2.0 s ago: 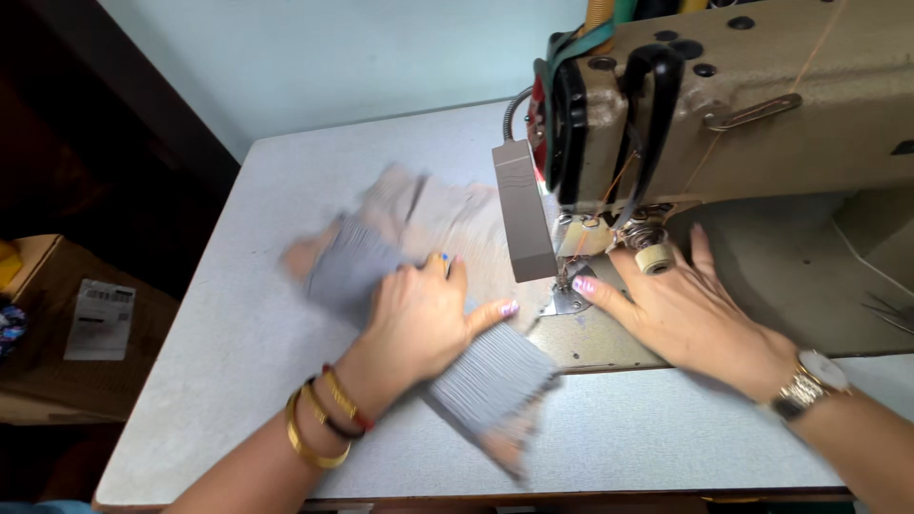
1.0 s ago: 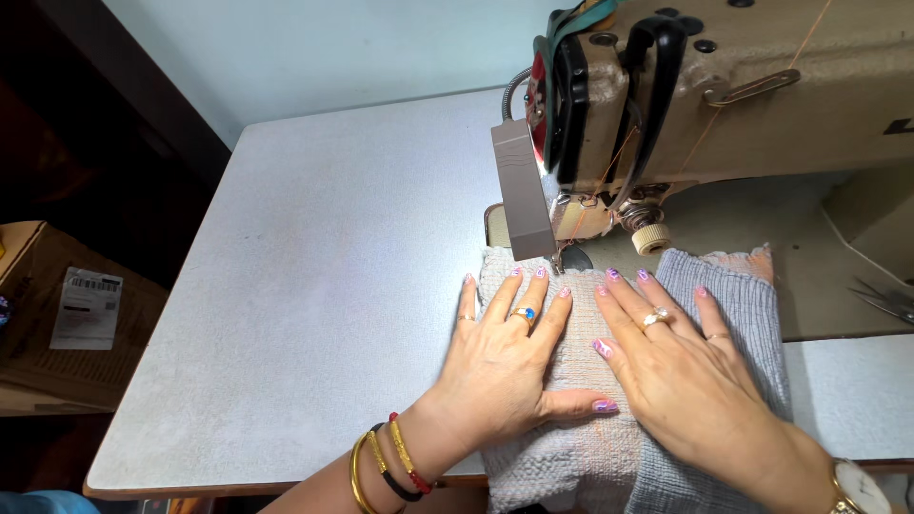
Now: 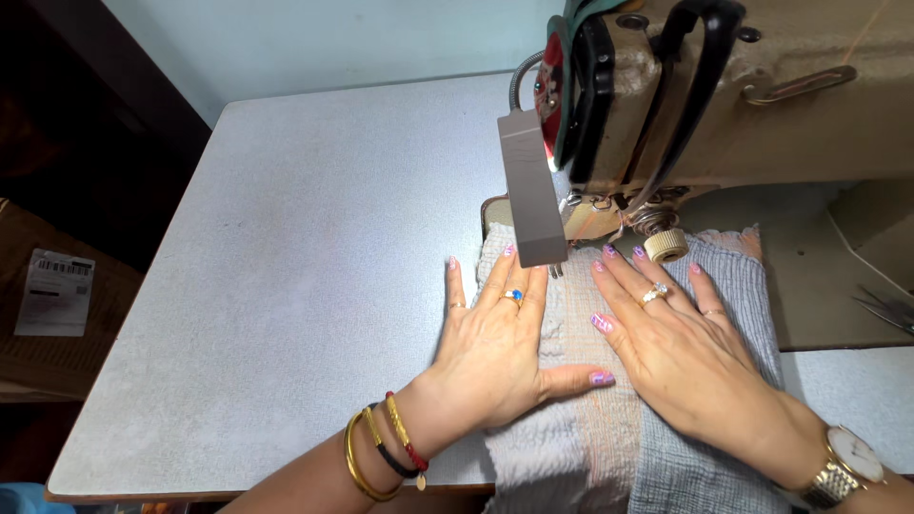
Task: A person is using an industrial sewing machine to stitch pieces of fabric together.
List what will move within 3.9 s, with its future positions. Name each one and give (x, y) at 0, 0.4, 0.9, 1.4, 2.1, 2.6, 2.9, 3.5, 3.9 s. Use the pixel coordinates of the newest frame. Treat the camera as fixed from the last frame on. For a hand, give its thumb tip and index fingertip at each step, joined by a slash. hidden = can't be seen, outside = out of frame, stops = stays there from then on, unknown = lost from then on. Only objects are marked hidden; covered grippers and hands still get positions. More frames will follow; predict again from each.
grey-blue and peach crinkled fabric piece: (621, 378) (617, 357) (614, 327) (607, 322) (605, 314) (596, 286) (594, 270) (582, 246) (579, 245)
left hand: (606, 379)/(538, 261) (601, 341)/(548, 219) (594, 292)/(581, 207) (587, 344)/(549, 294) (596, 370)/(549, 295) (583, 340)/(550, 242) (574, 316)/(543, 249) (556, 293)/(535, 253) (538, 323)/(537, 285)
right hand: (607, 330)/(596, 271) (598, 293)/(587, 243) (592, 262)/(594, 252) (611, 309)/(594, 262) (611, 305)/(596, 244) (602, 273)/(595, 243) (596, 257)/(612, 257) (592, 261)/(594, 272) (597, 287)/(580, 238)

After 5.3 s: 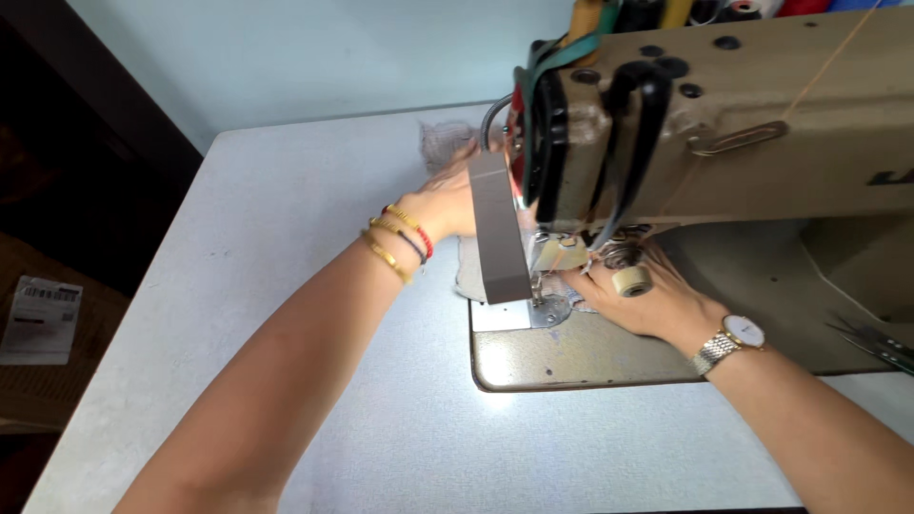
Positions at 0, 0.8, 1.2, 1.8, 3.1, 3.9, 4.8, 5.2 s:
grey-blue and peach crinkled fabric piece: (531, 228) (453, 405) (486, 425) (529, 423) (509, 403) (515, 379) (506, 347) (505, 346)
left hand: (534, 195)/(524, 183) (471, 388)/(414, 355) (541, 440)/(546, 354) (580, 422)/(561, 341) (563, 474)/(562, 388) (559, 418)/(563, 342) (559, 412)/(562, 345) (553, 419)/(534, 339)
right hand: (565, 268)/(579, 285) (538, 311)/(574, 275) (567, 311)/(560, 244) (579, 288)/(584, 238) (580, 379)/(565, 337) (581, 328)/(564, 291) (589, 308)/(574, 297) (548, 397)/(563, 311)

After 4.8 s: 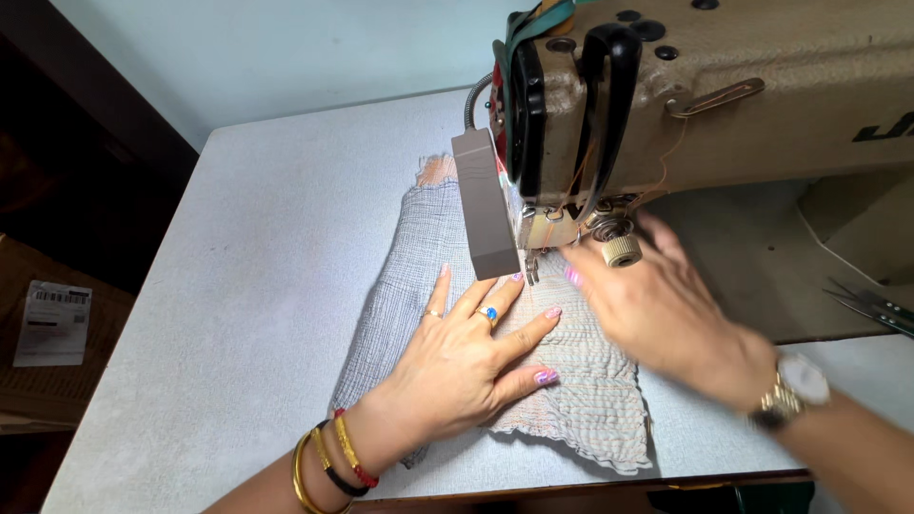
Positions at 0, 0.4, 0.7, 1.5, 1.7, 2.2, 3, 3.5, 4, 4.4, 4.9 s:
grey-blue and peach crinkled fabric piece: (500, 321) (499, 320) (497, 312) (496, 278) (495, 264) (493, 242) (475, 205) (466, 200) (419, 246) (409, 338) (401, 327)
left hand: (552, 380)/(554, 316) (546, 388)/(526, 311) (525, 372)/(521, 302) (512, 305)/(518, 275) (510, 293)/(514, 282) (510, 272)/(531, 240) (503, 232)/(517, 215) (494, 229)/(483, 197) (443, 239)/(431, 218) (373, 372)/(356, 324) (328, 344)/(310, 329)
right hand: (580, 280)/(566, 271) (543, 368)/(555, 284) (552, 353)/(554, 279) (561, 295)/(552, 245) (560, 281)/(557, 243) (554, 263)/(557, 237) (532, 212)/(548, 208) (537, 202)/(555, 208) (560, 221)/(593, 246) (498, 414)/(527, 358) (522, 329)/(535, 327)

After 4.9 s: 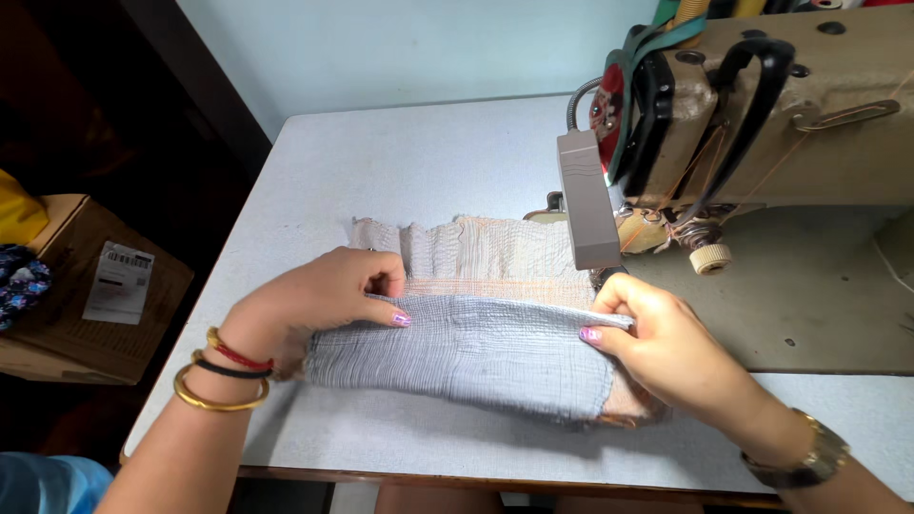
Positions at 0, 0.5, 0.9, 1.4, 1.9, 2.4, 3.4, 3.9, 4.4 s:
grey-blue and peach crinkled fabric piece: (471, 317) (466, 313) (462, 317) (553, 387) (525, 382) (529, 393) (649, 406) (649, 387) (648, 365)
left hand: (402, 325)/(387, 309) (405, 317)/(391, 300) (449, 363)/(478, 304) (526, 444)/(489, 425) (543, 307)/(558, 282) (552, 332)/(578, 305) (625, 378)/(589, 294) (620, 340)/(582, 267) (613, 303)/(599, 228)
right hand: (587, 332)/(601, 332) (468, 380)/(467, 336) (454, 416)/(450, 341) (608, 446)/(558, 443) (475, 413)/(542, 327) (512, 423)/(556, 352) (635, 403)/(637, 335) (635, 368)/(634, 303) (629, 324)/(626, 270)

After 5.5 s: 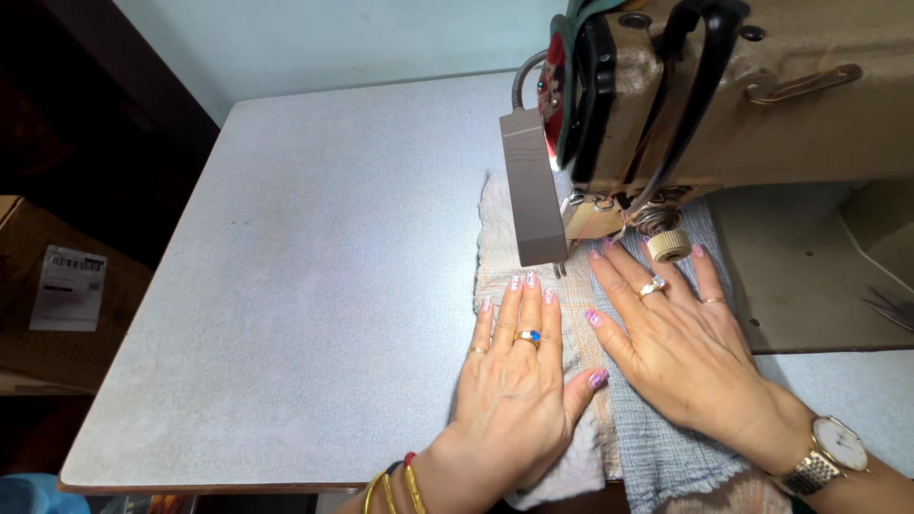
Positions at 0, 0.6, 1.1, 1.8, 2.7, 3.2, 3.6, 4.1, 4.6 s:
grey-blue and peach crinkled fabric piece: (607, 340) (607, 313) (602, 275) (592, 261) (576, 229) (563, 199) (558, 193) (490, 183) (451, 353)
left hand: (600, 376)/(551, 295) (593, 338)/(547, 251) (590, 290)/(555, 217) (541, 336)/(536, 284) (528, 272)/(532, 232) (530, 231)/(538, 198) (545, 183)/(546, 162) (499, 202)/(484, 181) (504, 332)/(421, 312)
right hand: (598, 324)/(594, 256) (590, 282)/(591, 244) (592, 277)/(595, 261) (599, 309)/(591, 250) (582, 259)/(589, 232) (584, 225)/(587, 206) (590, 220)/(603, 213) (626, 233)/(661, 256) (589, 310)/(588, 292)

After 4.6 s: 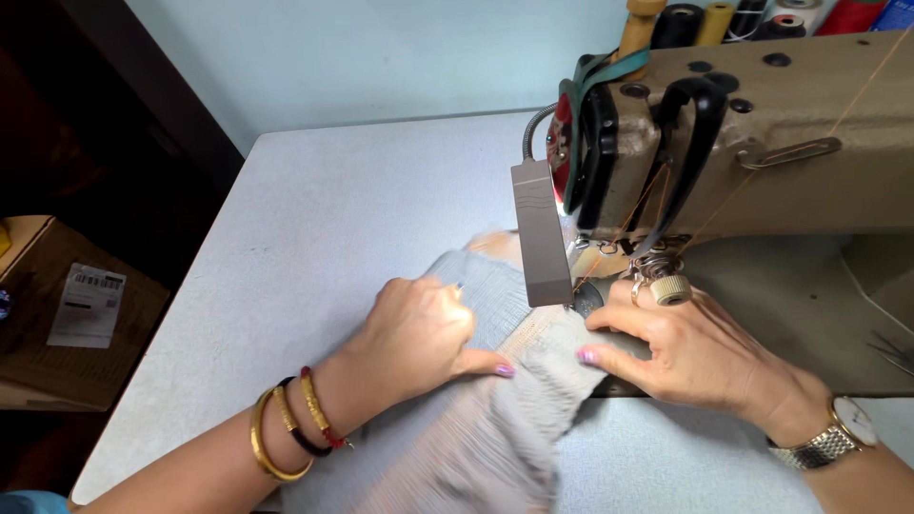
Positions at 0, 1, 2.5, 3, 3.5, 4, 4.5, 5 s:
grey-blue and peach crinkled fabric piece: (457, 385) (552, 419) (556, 405) (556, 388) (554, 368) (543, 359) (545, 347) (546, 327)
left hand: (509, 366)/(429, 343) (587, 401)/(586, 341) (604, 444)/(592, 357) (598, 407)/(588, 327) (587, 384)/(593, 329) (584, 370)/(594, 310) (574, 402)/(580, 355) (569, 388)/(570, 340)
right hand: (592, 348)/(592, 329) (633, 329)/(594, 310) (613, 367)/(604, 336) (615, 342)/(602, 306) (614, 315)/(601, 286) (609, 296)/(607, 290) (599, 387)/(593, 323) (593, 366)/(593, 301)

